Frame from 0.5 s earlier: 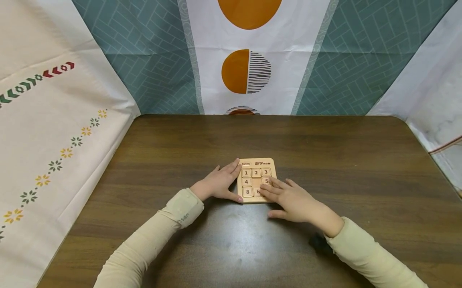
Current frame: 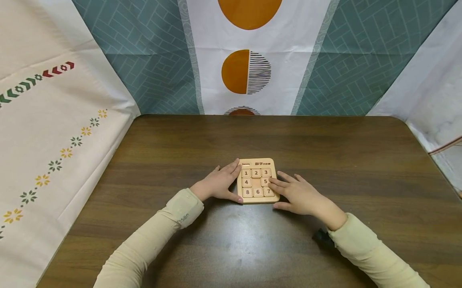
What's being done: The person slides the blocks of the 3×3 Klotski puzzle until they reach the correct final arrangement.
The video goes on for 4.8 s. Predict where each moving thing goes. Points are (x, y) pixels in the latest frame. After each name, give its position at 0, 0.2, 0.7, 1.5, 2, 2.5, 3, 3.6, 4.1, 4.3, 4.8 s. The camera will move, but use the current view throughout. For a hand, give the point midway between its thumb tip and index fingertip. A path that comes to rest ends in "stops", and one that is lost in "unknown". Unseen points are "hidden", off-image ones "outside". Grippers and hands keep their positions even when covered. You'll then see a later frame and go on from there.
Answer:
wooden number 5 tile: (266, 182) (263, 182) (257, 182) (257, 182) (257, 182) (257, 182) (257, 182) (256, 182) (257, 192) stops
wooden number 6 tile: (258, 192) (258, 192) (258, 192) (258, 192) (258, 192) (259, 192) (268, 192) hidden hidden hidden (268, 193)
wooden number 7 tile: (269, 191) (269, 191) (268, 191) (268, 191) (267, 182) stops
right hand: (268, 195) (265, 196) (260, 196) (269, 204) (266, 194) (258, 207) (266, 206) (257, 197) (258, 207) (260, 205) (263, 197)

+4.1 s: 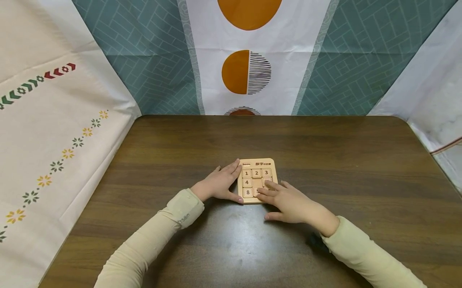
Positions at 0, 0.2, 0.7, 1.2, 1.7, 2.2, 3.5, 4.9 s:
wooden number 6 tile: hidden hidden (268, 193) (268, 192) (268, 192) (267, 184) stops
wooden number 7 tile: (267, 182) (267, 182) (264, 183) (257, 183) stops
right hand: (258, 207) (261, 205) (264, 197) (257, 199) (267, 203) (267, 196) (262, 205) unknown

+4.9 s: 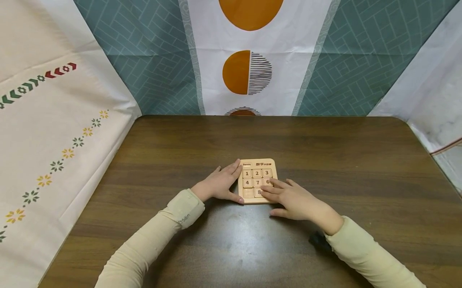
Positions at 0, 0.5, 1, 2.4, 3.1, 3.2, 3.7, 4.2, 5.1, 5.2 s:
wooden number 4 tile: (248, 182) (247, 183) (247, 187) (248, 193) stops
wooden number 5 tile: hidden hidden hidden hidden (269, 193) (269, 192) (268, 189) (268, 186) (267, 182) (267, 182)
wooden number 6 tile: (268, 182) hidden hidden hidden (264, 182) (262, 182) (258, 182) stops
wooden number 7 tile: (258, 182) hidden hidden hidden (248, 183) stops

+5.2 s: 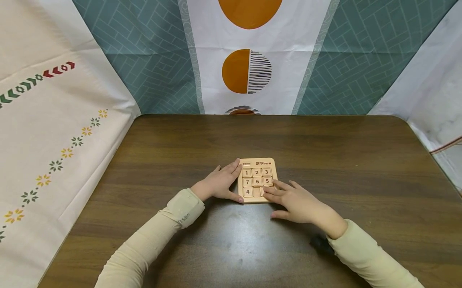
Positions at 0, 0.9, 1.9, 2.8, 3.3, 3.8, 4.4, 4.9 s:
wooden number 5 tile: (267, 181) (267, 181) (262, 181) (257, 182) (257, 182) (257, 182) (257, 182) hidden
wooden number 6 tile: (257, 182) (258, 185) (259, 191) (259, 191) (259, 191) (265, 192) (268, 192) hidden
wooden number 8 tile: (265, 191) hidden hidden (268, 187) (267, 182) stops
right hand: (264, 206) (259, 201) (261, 195) (266, 200) (263, 196) (265, 204) (266, 200) unknown

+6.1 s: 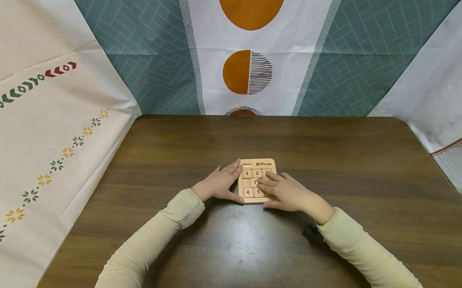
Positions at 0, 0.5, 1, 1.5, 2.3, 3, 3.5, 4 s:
wooden number 4 tile: (248, 192) (249, 192) (247, 183) stops
wooden number 5 tile: (258, 192) (258, 192) (259, 192) (259, 192) (249, 192) stops
wooden number 6 tile: hidden hidden hidden hidden (269, 192) (261, 192) stops
wooden number 8 tile: (268, 182) (268, 182) (268, 182) (268, 182) (268, 182) (268, 182) (268, 182) (269, 191)
right hand: (257, 195) (254, 203) (249, 195) (259, 203) (265, 202) (262, 205) (267, 196) (269, 206)

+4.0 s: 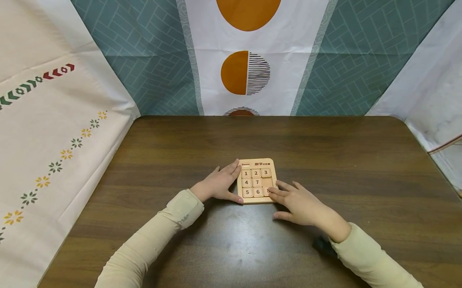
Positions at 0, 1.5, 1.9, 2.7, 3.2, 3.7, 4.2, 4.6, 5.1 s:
wooden number 4 tile: (246, 182) (246, 182) (246, 182) (246, 182) (246, 182) (246, 182) (248, 193) stops
wooden number 5 tile: (248, 192) (248, 192) (248, 192) (257, 192) (258, 192) (258, 192) (258, 192) (258, 192) hidden
wooden number 6 tile: (258, 192) (258, 191) (257, 182) (257, 182) (257, 182) (257, 182) (257, 182) (256, 182) (248, 183)
right hand: (268, 206) (260, 202) (258, 194) (261, 205) (263, 204) (252, 197) (251, 209) (256, 195) (249, 197)

